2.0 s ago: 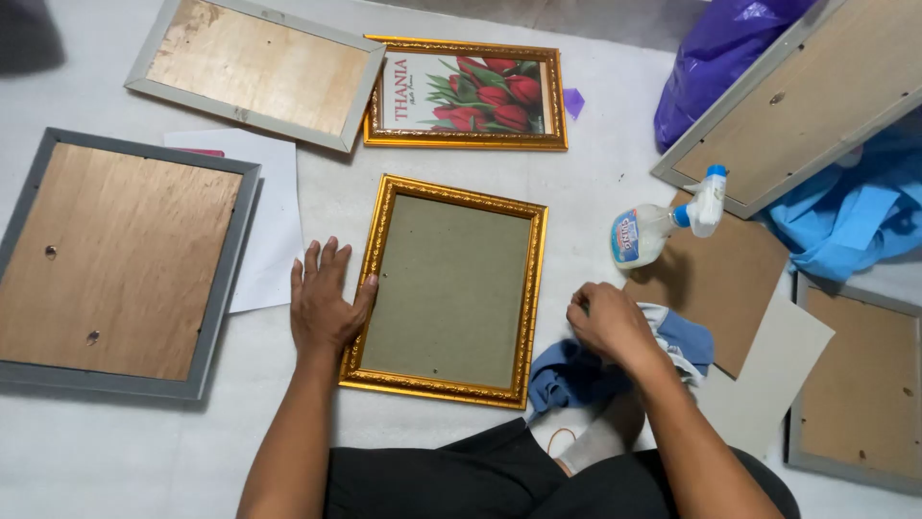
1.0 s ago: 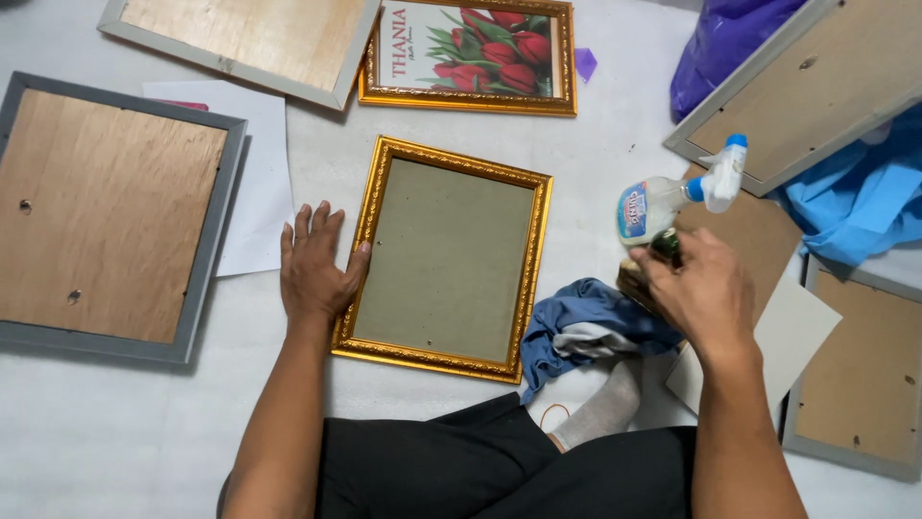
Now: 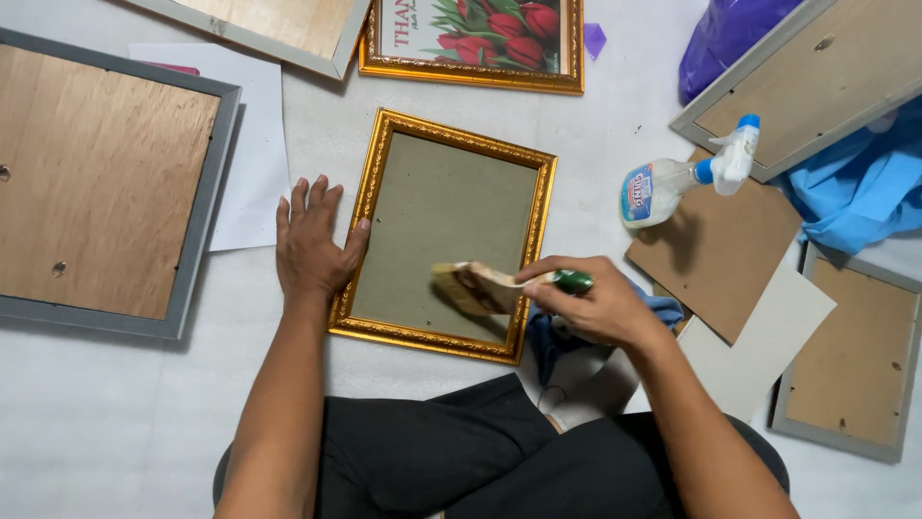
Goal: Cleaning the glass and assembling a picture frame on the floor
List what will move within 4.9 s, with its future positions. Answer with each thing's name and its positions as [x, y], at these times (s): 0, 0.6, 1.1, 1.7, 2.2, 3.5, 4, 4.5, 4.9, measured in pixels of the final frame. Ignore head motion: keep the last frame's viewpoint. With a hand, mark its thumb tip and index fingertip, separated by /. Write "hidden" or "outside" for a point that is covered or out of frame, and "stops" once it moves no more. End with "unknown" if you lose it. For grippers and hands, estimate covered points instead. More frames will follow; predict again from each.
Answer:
wide paintbrush with green-tipped handle: [497, 284] [437, 311] [415, 220] [431, 145] [562, 177] [448, 303] [531, 291] [408, 261] [412, 159]
right hand: [531, 291]/[519, 279] [446, 307]/[441, 297] [417, 200]/[412, 208] [440, 132]/[434, 140] [575, 168]/[565, 173] [461, 317]/[446, 303] [545, 289]/[538, 283] [416, 240]/[423, 262] [430, 178]/[417, 157]

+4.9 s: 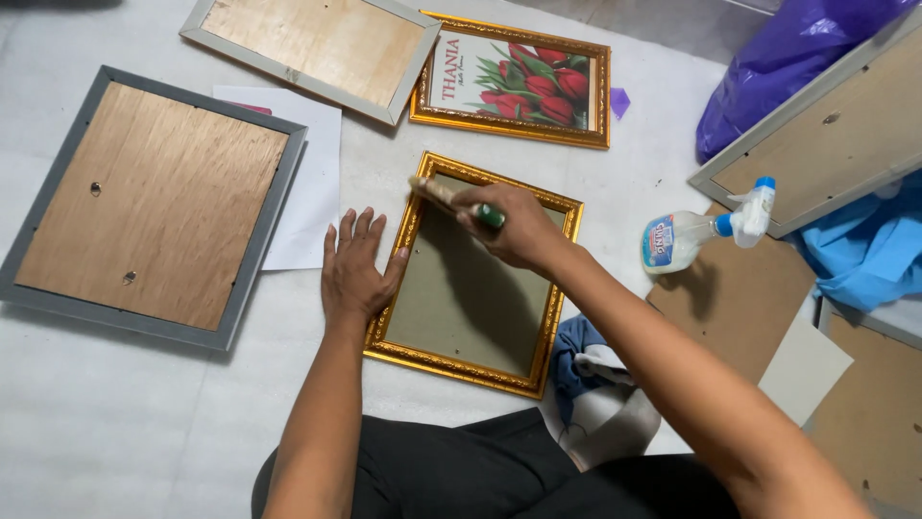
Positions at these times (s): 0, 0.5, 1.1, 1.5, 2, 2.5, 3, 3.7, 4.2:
wide paintbrush with green-tipped handle: [451, 200] [538, 278] [482, 335] [500, 308] [543, 250] [536, 215] [611, 257] [602, 272] [612, 275]
right hand: [467, 217]/[456, 199] [546, 304]/[541, 290] [496, 343]/[486, 330] [510, 308]/[504, 301] [547, 236]/[544, 243] [550, 203]/[549, 210] [611, 299]/[597, 274] [581, 326]/[582, 319] [561, 305]/[573, 288]

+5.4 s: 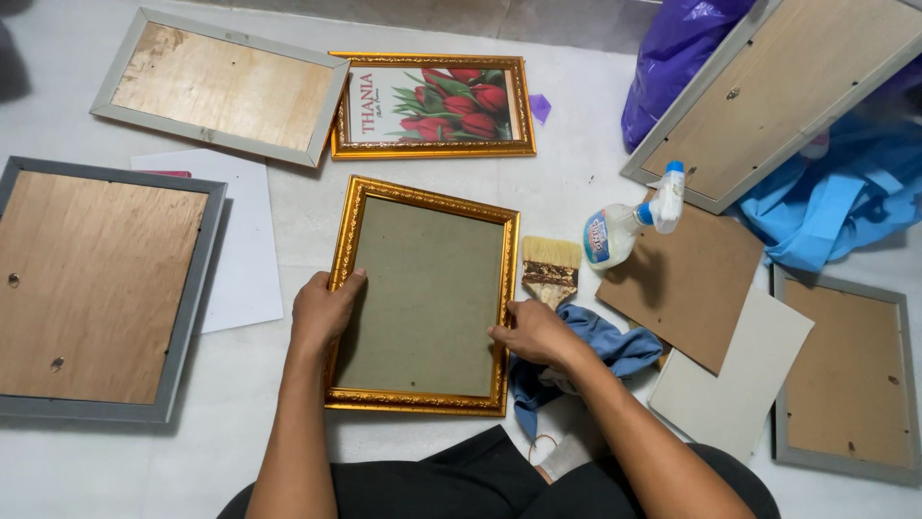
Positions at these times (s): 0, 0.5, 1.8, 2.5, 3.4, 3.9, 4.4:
wide paintbrush with green-tipped handle: [549, 281] [549, 281] [549, 281] [549, 281] [540, 282] [545, 274] [529, 244]
left hand: [366, 278]/[350, 293] [354, 272]/[349, 293] [290, 297]/[288, 236] [332, 308]/[312, 268] [344, 297]/[280, 283] [321, 292]/[278, 277] [315, 295]/[272, 281]
right hand: [495, 327]/[511, 312] [504, 314]/[517, 305] [523, 290]/[520, 248] [499, 307]/[504, 282] [530, 307]/[539, 311] [538, 304]/[551, 281] [556, 266]/[544, 240]

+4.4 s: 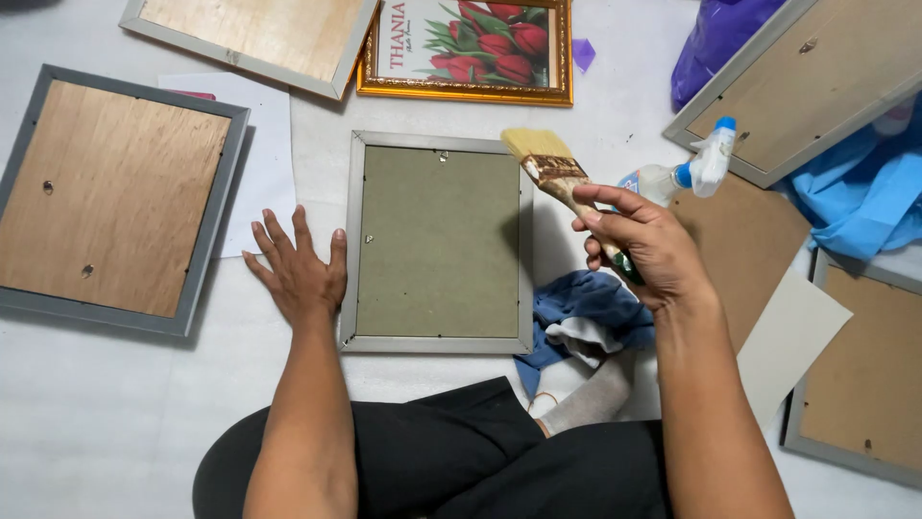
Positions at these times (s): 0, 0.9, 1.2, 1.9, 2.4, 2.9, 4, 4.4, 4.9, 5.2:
wide paintbrush with green-tipped handle: [566, 187] [432, 298] [457, 308] [405, 337] [470, 312] [505, 314] [565, 227] [486, 264] [461, 292] [545, 225]
left hand: [340, 228]/[299, 212] [352, 232]/[301, 212] [350, 235]/[299, 214] [353, 234]/[302, 213] [353, 231]/[301, 211] [353, 230]/[300, 211] [356, 224]/[304, 203] stops
right hand: [592, 215]/[582, 187] [451, 302]/[434, 274] [464, 302]/[461, 294] [417, 346]/[408, 333] [484, 315]/[477, 308] [507, 309]/[511, 307] [574, 225]/[567, 215] [501, 257]/[496, 254] [477, 284]/[469, 275] [556, 227]/[546, 218]

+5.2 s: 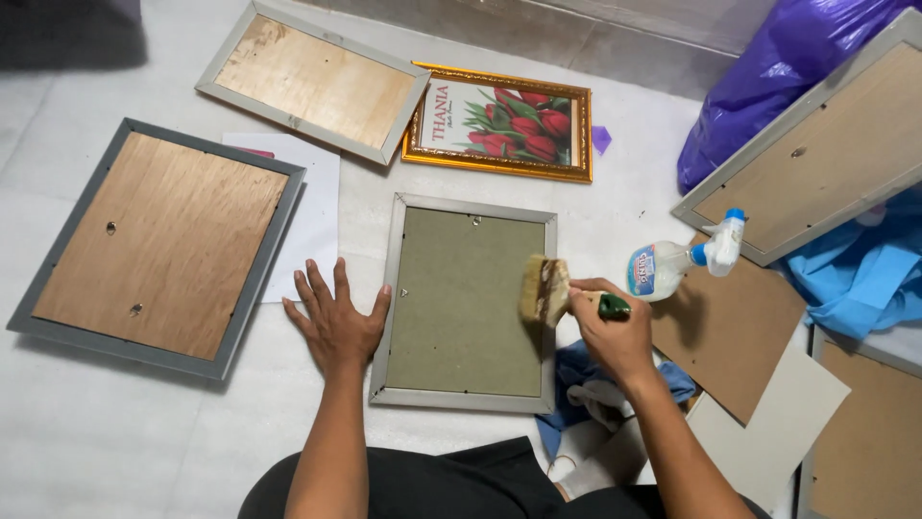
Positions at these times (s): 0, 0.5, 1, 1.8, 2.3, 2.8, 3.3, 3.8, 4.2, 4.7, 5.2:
wide paintbrush with green-tipped handle: [563, 293] [575, 285] [576, 292] [514, 340] [436, 361] [436, 202] [587, 259] [556, 343] [559, 343] [518, 363] [555, 371]
right hand: [575, 295]/[566, 286] [586, 290]/[580, 280] [586, 292]/[579, 284] [530, 331]/[523, 329] [446, 348]/[446, 354] [445, 190]/[443, 194] [594, 257]/[592, 249] [561, 343]/[559, 340] [568, 341]/[563, 336] [530, 361]/[522, 356] [567, 366]/[560, 364]

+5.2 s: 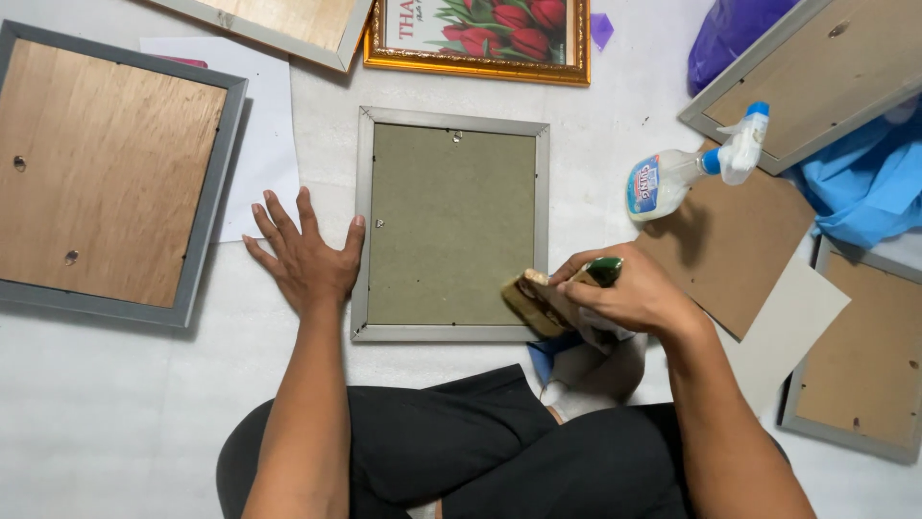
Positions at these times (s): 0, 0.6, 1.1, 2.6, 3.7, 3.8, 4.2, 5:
wide paintbrush with green-tipped handle: [553, 297] [504, 293] [514, 311] [472, 305] [456, 324] [468, 303] [439, 316] [409, 123]
right hand: [566, 292]/[558, 289] [503, 304]/[487, 273] [516, 321]/[517, 310] [468, 321]/[454, 293] [453, 336]/[441, 307] [464, 313]/[457, 291] [427, 320]/[423, 298] [404, 103]/[412, 108]

